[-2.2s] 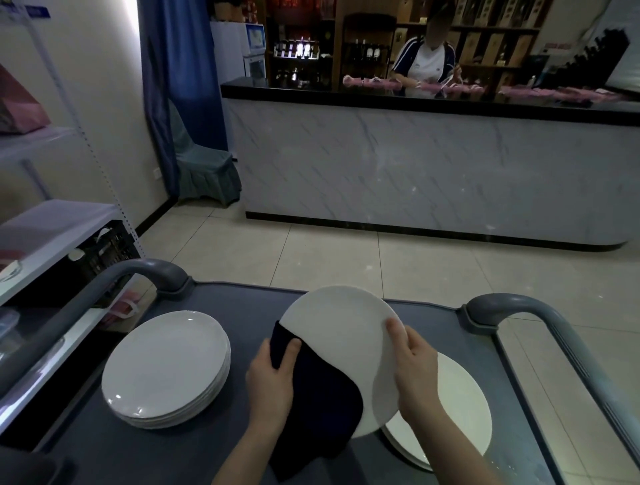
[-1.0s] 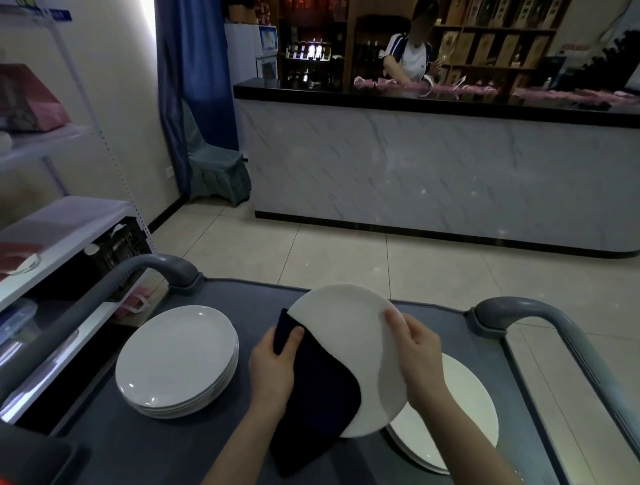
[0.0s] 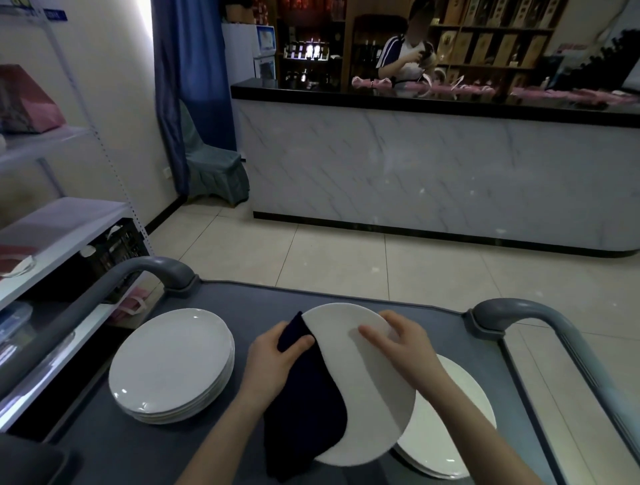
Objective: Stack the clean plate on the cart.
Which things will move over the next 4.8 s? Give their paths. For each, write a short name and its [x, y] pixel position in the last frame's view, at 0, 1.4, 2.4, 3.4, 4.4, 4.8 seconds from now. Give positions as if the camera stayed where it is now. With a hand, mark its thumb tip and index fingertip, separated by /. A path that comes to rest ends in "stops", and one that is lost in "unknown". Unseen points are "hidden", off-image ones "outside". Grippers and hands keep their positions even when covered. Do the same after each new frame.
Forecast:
white round plate: [349, 384] [332, 337] [328, 337] [355, 341] [359, 331] [372, 325]
dark blue cloth: [304, 400] [316, 397] [291, 387] [308, 345] [313, 347] [308, 370]
left hand: [310, 336]/[303, 342] [292, 340]/[291, 335] [264, 322]/[275, 329] [349, 326]/[355, 290] [361, 343]/[364, 303] [354, 369]/[351, 326]
right hand: [363, 325]/[367, 333] [383, 330]/[375, 329] [372, 371]/[338, 350] [376, 344]/[358, 337] [380, 336]/[363, 327] [395, 330]/[378, 326]

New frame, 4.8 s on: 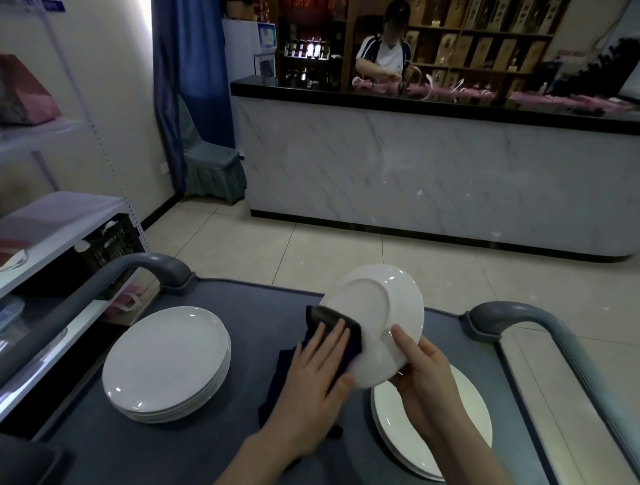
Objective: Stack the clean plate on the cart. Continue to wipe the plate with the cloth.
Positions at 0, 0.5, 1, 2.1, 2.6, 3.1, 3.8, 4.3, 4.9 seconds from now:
white round plate: [370, 326] [370, 348] [299, 325] [171, 355] [174, 358] [164, 358] stops
white round plate: [434, 417] [434, 417] [434, 417] [434, 417] [434, 417] [434, 417] [439, 409] [442, 407] [412, 380]
dark blue cloth: [305, 370] [303, 405] [304, 397] stops
left hand: [352, 370]/[349, 327] [335, 346]/[332, 315] [239, 316]/[244, 304] [105, 369]/[102, 346] [113, 374]/[108, 354] [232, 338]/[236, 323] [387, 404]/[384, 380] [386, 408]/[382, 379] [330, 360]/[329, 344]
right hand: [394, 332]/[377, 327] [390, 352]/[376, 354] [310, 358]/[296, 350] [221, 356]/[214, 335] [221, 352]/[218, 335] [313, 348]/[307, 342] [471, 422]/[478, 397] [470, 416]/[472, 401] [457, 373]/[447, 360]

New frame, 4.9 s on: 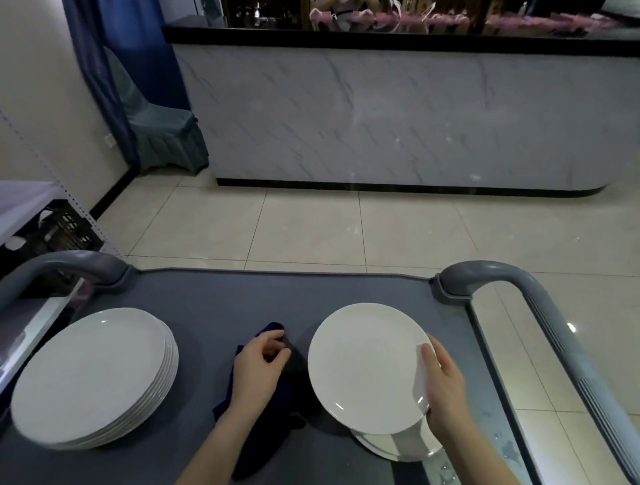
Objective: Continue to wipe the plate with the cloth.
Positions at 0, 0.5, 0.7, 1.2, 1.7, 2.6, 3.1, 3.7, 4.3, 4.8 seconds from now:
white round plate: [371, 368] [341, 364] [333, 361] [304, 362] [303, 373] [297, 346] [317, 338] [317, 346] [291, 355] [285, 380]
dark blue cloth: [266, 403] [260, 395] [252, 388] [210, 346] [280, 376] [283, 387] [286, 390] [256, 375] [247, 371] [227, 366]
left hand: [286, 350]/[284, 332] [269, 345]/[267, 333] [251, 325]/[252, 321] [212, 291]/[210, 279] [257, 360]/[276, 339] [315, 407]/[332, 354] [297, 412]/[311, 359] [282, 348]/[280, 304] [299, 345]/[294, 300] [273, 334]/[261, 282]
right hand: [423, 349]/[412, 336] [389, 336]/[383, 325] [380, 329]/[374, 316] [351, 320]/[341, 308] [352, 333]/[341, 322] [359, 315]/[351, 303] [380, 304]/[371, 296] [379, 309]/[367, 297] [341, 317]/[329, 299] [320, 330]/[300, 306]

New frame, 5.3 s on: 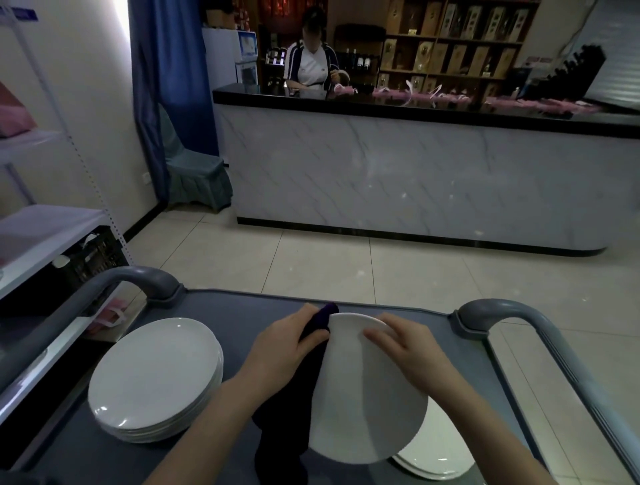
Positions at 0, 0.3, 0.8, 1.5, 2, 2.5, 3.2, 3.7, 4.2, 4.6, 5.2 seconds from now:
white round plate: [360, 388] [369, 390] [365, 387] [356, 396] [348, 367] [350, 371] [357, 405] [354, 388] [340, 370] [352, 395] [361, 390]
dark blue cloth: [291, 398] [292, 403] [296, 405] [283, 416] [302, 413] [282, 404] [286, 417] [280, 409] [294, 412] [280, 405] [284, 411]
left hand: [326, 329]/[323, 324] [335, 333]/[331, 336] [322, 337]/[312, 342] [324, 342]/[311, 345] [294, 338]/[299, 338] [304, 320]/[296, 330] [306, 340]/[303, 352] [310, 336]/[307, 340] [287, 333]/[286, 346] [314, 330]/[304, 338] [323, 334]/[314, 340]
right hand: [366, 329]/[367, 339] [354, 329]/[363, 345] [363, 327]/[363, 339] [342, 343]/[356, 347] [374, 317]/[381, 339] [367, 312]/[380, 340] [353, 328]/[357, 349] [357, 325]/[372, 346] [376, 320]/[378, 345] [349, 329]/[368, 352] [354, 330]/[371, 351]

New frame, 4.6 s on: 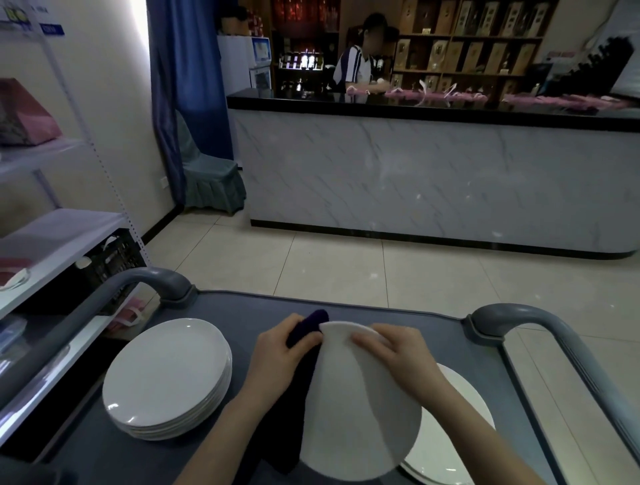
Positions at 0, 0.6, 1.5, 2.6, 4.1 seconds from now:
white round plate: [357, 400] [366, 395] [346, 361] [349, 381] [357, 397]
dark blue cloth: [284, 408] [288, 414] [296, 419] [271, 411] [273, 417]
left hand: [319, 333]/[309, 341] [328, 337]/[320, 343] [292, 330]/[294, 340] [306, 332]/[304, 322] [313, 337]/[315, 330]
right hand: [354, 333]/[374, 356] [360, 334]/[377, 356] [383, 315]/[382, 336] [365, 323]/[374, 344] [357, 329]/[373, 350]

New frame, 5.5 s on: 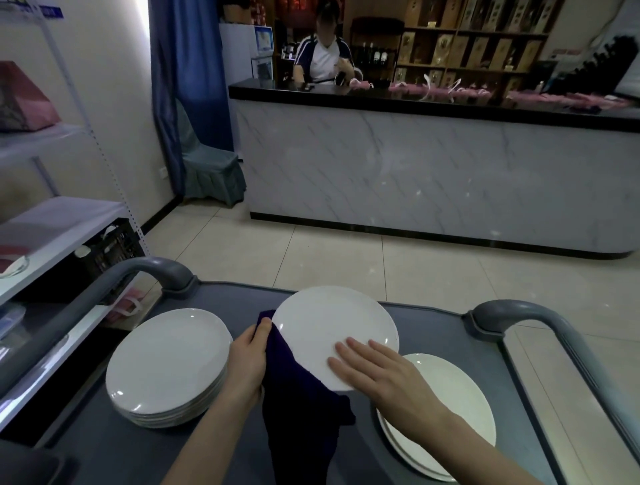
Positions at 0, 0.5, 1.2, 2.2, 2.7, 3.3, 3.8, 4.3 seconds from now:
white round plate: [334, 338] [360, 340] [363, 347] [363, 339] [370, 334] [322, 318] [239, 334] [164, 350]
dark blue cloth: [302, 405] [311, 383] [308, 360] [308, 363] [319, 368] [293, 405] stops
left hand: [266, 319]/[279, 329] [297, 308]/[299, 302] [352, 337]/[347, 298] [371, 358]/[370, 318] [373, 379]/[365, 336] [278, 314]/[293, 315] [191, 341]/[179, 316] [113, 374]/[101, 349]
right hand: [376, 364]/[335, 361] [374, 348]/[367, 343] [383, 346]/[368, 338] [386, 338]/[370, 333] [389, 332]/[380, 329] [336, 351]/[328, 333] [248, 382]/[228, 353] [219, 356]/[216, 335]

